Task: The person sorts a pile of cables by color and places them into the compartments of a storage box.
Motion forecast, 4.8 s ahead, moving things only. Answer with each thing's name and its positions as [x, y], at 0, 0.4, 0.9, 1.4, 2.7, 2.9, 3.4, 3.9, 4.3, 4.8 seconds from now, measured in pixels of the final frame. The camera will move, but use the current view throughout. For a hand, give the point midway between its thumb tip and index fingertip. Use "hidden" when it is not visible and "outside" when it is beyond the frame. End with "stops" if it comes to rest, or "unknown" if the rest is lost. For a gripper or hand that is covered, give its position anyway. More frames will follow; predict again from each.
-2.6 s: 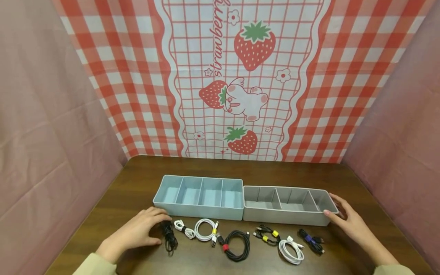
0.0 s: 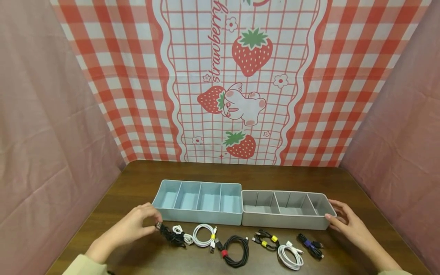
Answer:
black bundled cable: [171, 235] [170, 232] [166, 222] [164, 212] [162, 192] [161, 190] [163, 190] [167, 189] stops
left hand: [165, 224] [163, 220] [162, 211] [162, 203] [157, 185] [155, 182] [161, 180] [166, 180] stops

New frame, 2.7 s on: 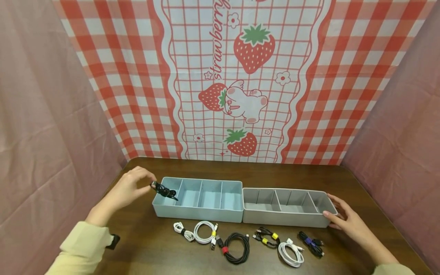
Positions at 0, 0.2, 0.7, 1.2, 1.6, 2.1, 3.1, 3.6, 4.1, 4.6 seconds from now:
left hand: [158, 183] [156, 180] [162, 178] [167, 177] [170, 177] [168, 176] [168, 177] [171, 178] [179, 179] [187, 183]

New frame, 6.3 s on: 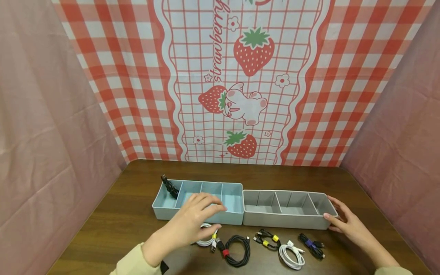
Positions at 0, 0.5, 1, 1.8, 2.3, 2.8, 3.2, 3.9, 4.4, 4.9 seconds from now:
black coiled cable with red tie: [235, 251] [235, 251] [235, 251] [236, 251] [236, 251] [237, 252] [238, 246] [237, 240] [233, 233] [229, 224]
left hand: [228, 217] [235, 231] [234, 244] [233, 252] [232, 255] [232, 255] [235, 251] [238, 239] [235, 232] [230, 223]

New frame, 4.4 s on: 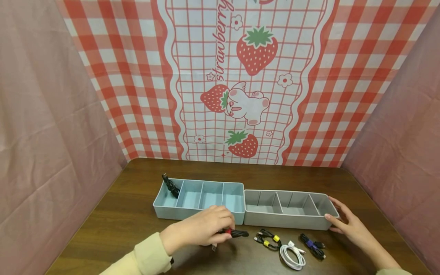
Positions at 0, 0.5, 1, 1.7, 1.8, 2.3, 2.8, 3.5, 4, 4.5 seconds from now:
black coiled cable with red tie: [234, 233] [231, 224] [224, 214] [218, 199] [216, 195] [207, 186] [199, 185] [193, 190] stops
left hand: [236, 231] [231, 222] [226, 213] [217, 198] [214, 195] [207, 186] [200, 183] [195, 187] stops

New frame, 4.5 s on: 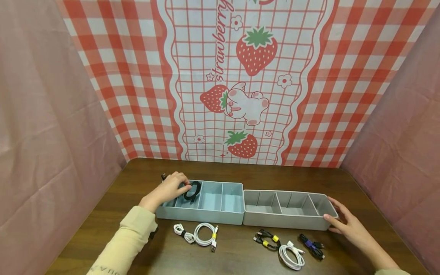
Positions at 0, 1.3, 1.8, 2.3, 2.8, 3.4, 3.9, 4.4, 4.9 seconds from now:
left hand: [194, 187] [197, 184] [199, 184] [204, 186] [209, 190] [220, 193] [231, 200] [245, 211] [255, 222]

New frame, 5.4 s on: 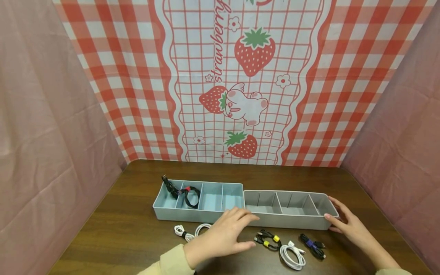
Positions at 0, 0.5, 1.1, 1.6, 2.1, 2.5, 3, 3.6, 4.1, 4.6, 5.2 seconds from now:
black cable with two yellow ties: [268, 241] [268, 241] [268, 241] [270, 241] [268, 244] [268, 248] [267, 252] [263, 253] [262, 251] [257, 250] [254, 246]
left hand: [262, 229] [266, 235] [269, 241] [268, 247] [266, 247] [265, 248] [264, 251] [261, 251] [259, 249] [254, 248] [251, 244]

